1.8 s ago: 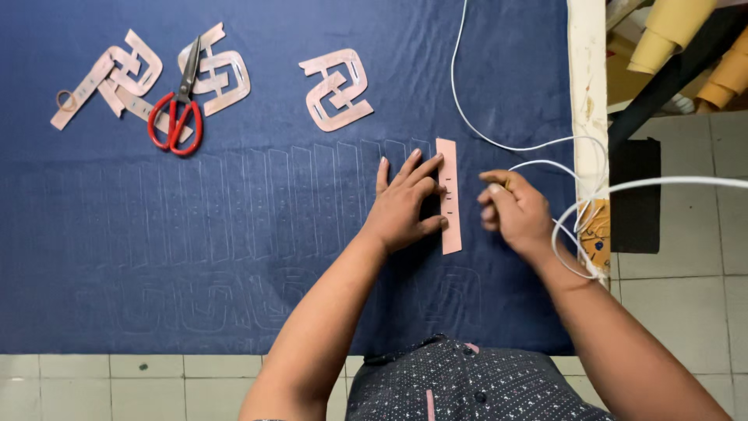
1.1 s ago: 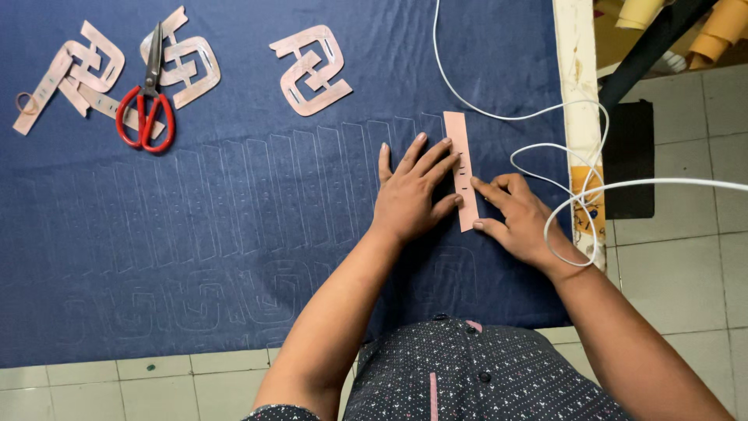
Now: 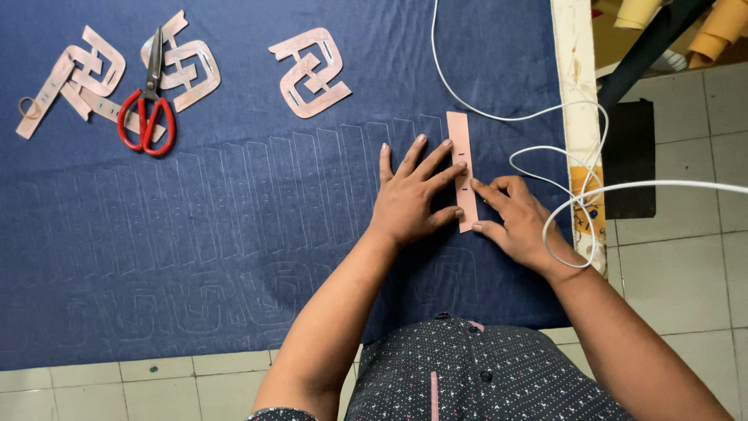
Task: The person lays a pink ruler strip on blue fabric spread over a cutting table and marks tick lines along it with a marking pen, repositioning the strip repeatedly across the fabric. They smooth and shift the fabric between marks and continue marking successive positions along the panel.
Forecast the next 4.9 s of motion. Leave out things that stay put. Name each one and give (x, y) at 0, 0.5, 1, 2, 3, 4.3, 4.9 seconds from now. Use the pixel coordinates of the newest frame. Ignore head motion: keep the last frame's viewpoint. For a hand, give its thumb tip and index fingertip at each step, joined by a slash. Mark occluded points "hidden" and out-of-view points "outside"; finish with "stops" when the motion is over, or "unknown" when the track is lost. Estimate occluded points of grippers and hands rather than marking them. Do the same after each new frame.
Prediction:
thin marking pen: hidden hidden (465, 166) (491, 110) (495, 245) (494, 182) (496, 168)
left hand: (460, 217)/(462, 163) (455, 199)/(460, 161) (482, 209)/(472, 190) (481, 188)/(477, 177) (459, 212)/(468, 174) (460, 195)/(463, 172) (462, 194)/(461, 181)
right hand: (476, 228)/(474, 183) (489, 172)/(485, 158) (460, 171)/(461, 168) (484, 112)/(486, 108) (486, 250)/(488, 239) (488, 184)/(489, 178) (489, 168)/(486, 163)

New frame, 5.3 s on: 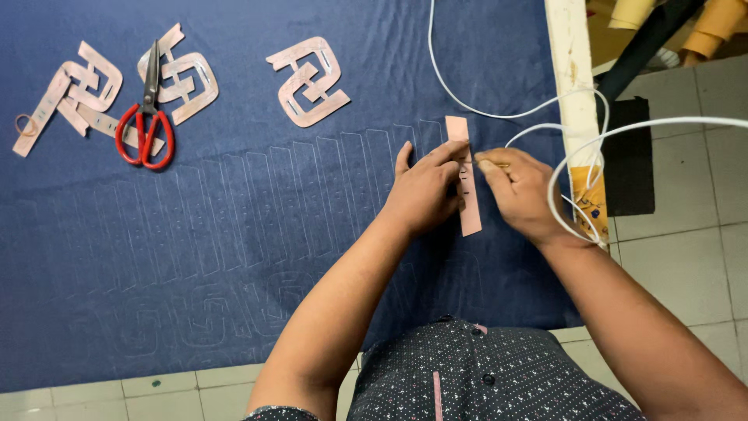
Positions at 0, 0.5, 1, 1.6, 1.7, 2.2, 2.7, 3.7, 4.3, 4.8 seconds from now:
pink ruler strip: (464, 175) (459, 159) (443, 132) (465, 156) (457, 146) (434, 123) (459, 170) (538, 228) (548, 290) (534, 315)
thin marking pen: (493, 164) hidden hidden hidden hidden hidden hidden hidden hidden (571, 343)
blue fabric: (286, 195) (286, 195) (286, 195) (296, 189) (295, 185) (268, 169) (255, 165) (303, 276) (330, 292) (321, 294)
left hand: (460, 196)/(459, 182) (440, 178)/(445, 149) (427, 212)/(421, 183) (427, 189)/(412, 151) (422, 180)/(407, 141) (410, 144)/(391, 108) (381, 66)/(358, 34) (382, 358)/(371, 317) (501, 357)/(491, 323) (536, 367)/(529, 329)
right hand: (490, 166)/(483, 161) (471, 223)/(475, 198) (453, 182)/(468, 156) (481, 203)/(491, 175) (475, 195)/(485, 165) (426, 165)/(445, 140) (466, 207)/(476, 186) (551, 266)/(548, 254) (571, 328)/(570, 305) (555, 350)/(548, 324)

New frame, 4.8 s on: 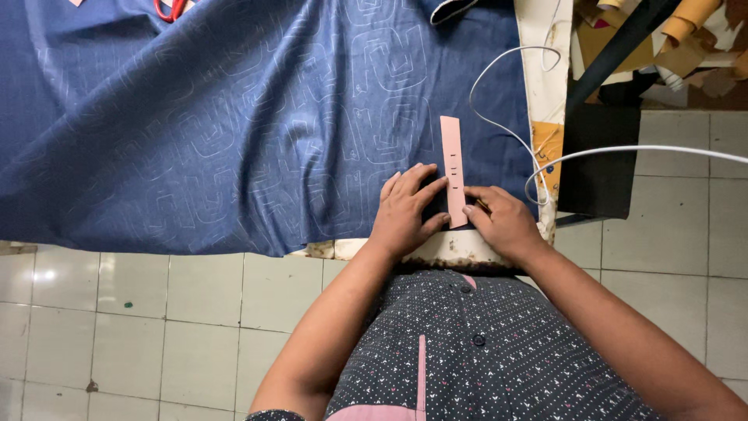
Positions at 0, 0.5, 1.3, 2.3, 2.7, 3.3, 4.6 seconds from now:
left hand: (445, 220)/(444, 179) (448, 218)/(446, 180) (448, 221)/(444, 177) (445, 215)/(440, 177) (445, 216)/(449, 177) (456, 206)/(449, 177) (442, 217)/(443, 148)
right hand: (466, 209)/(466, 189) (472, 220)/(469, 189) (466, 224)/(464, 185) (464, 222)/(462, 184) (466, 210)/(462, 185) (436, 163)/(440, 162) (469, 208)/(468, 199)

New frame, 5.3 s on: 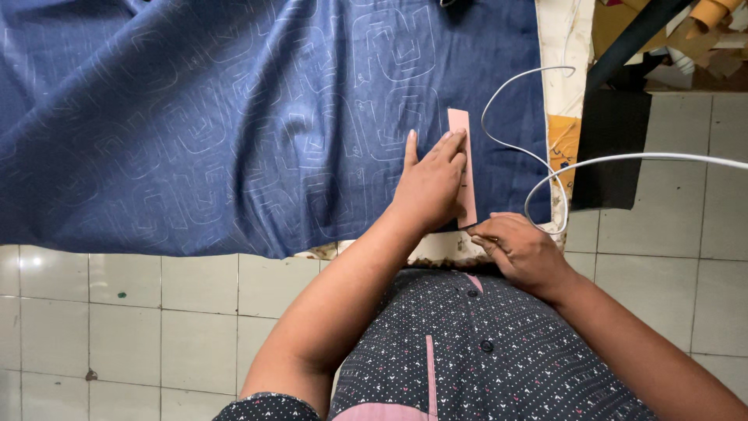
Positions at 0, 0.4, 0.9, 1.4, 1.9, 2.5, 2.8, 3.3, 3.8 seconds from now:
pink ruler strip: (464, 168) (462, 166) (462, 165) (463, 165) (464, 165) (463, 165) (462, 166) (489, 166) (502, 165)
thin marking pen: (489, 237) (474, 182) (478, 188) (492, 185) (494, 172) (489, 158) (479, 152) hidden hidden
left hand: (454, 212)/(459, 163) (450, 165)/(460, 150) (448, 163)/(462, 150) (457, 197)/(457, 153) (457, 195)/(452, 159) (457, 197)/(450, 162) (457, 197)/(449, 164) (479, 197)/(486, 150) (497, 195)/(494, 149)
right hand: (477, 241)/(475, 231) (467, 186)/(466, 179) (471, 195)/(468, 185) (491, 188)/(488, 183) (488, 175)/(484, 168) (480, 159)/(478, 153) (478, 152)/(476, 147) (505, 205)/(508, 168) (511, 222)/(513, 169)

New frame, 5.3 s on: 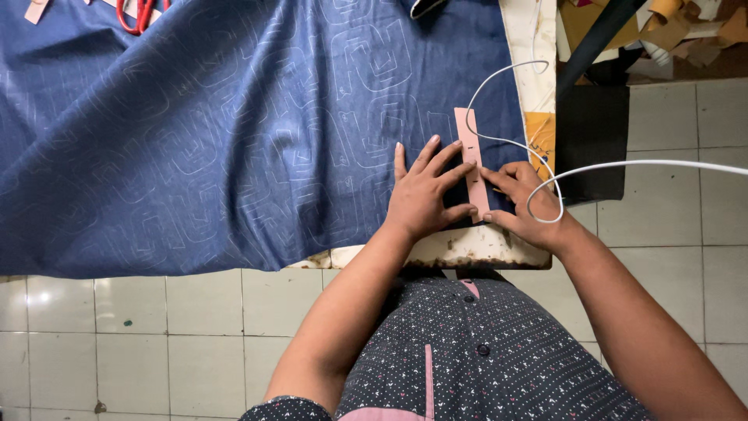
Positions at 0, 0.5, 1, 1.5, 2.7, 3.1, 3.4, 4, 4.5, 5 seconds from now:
pink ruler strip: (473, 165) (472, 162) (471, 160) (464, 153) stops
thin marking pen: hidden hidden (470, 148) (461, 88) (508, 217) (495, 223) (480, 169) (497, 172) (493, 161) (497, 140)
left hand: (471, 213)/(471, 165) (467, 213)/(470, 174) (475, 206)/(466, 167) (476, 197)/(473, 181) (463, 200)/(470, 165) (463, 185)/(469, 168) (456, 163)/(469, 161) (462, 182)/(467, 159) (463, 185)/(457, 162) (462, 186)/(456, 162)
right hand: (488, 220)/(485, 171) (491, 173)/(486, 160) (463, 156)/(465, 150) (450, 93)/(453, 92) (506, 222)/(507, 215) (489, 225)/(484, 220) (474, 172)/(474, 168) (495, 174)/(495, 170) (487, 159)/(487, 154) (490, 140)/(488, 137)

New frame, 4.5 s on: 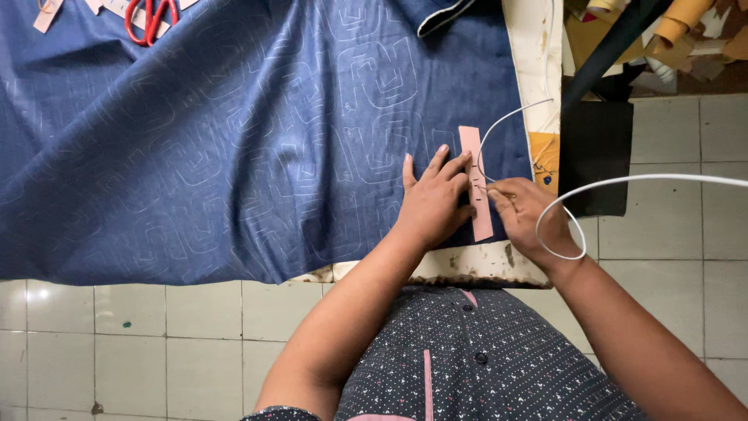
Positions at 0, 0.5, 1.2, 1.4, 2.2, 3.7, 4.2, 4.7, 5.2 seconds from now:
pink ruler strip: (477, 184) (476, 183) (491, 183) (514, 181) (515, 184) (508, 177) (505, 173) (504, 167) (507, 166)
thin marking pen: (500, 194) (504, 172) hidden hidden hidden (524, 158) (511, 141) (505, 131) (519, 103)
left hand: (469, 213)/(464, 190) (468, 214)/(463, 190) (483, 212)/(485, 170) (504, 209)/(506, 164) (502, 206)/(510, 175) (519, 218)/(510, 172) (518, 212)/(512, 188) (512, 211)/(511, 194) (507, 202)/(513, 180)
right hand: (494, 192)/(494, 186) (498, 173)/(495, 169) (527, 221)/(523, 197) (530, 221)/(531, 192) (530, 231)/(526, 196) (519, 164)/(520, 159) (501, 146)/(502, 144) (496, 136)/(495, 135) (510, 101)/(509, 100)

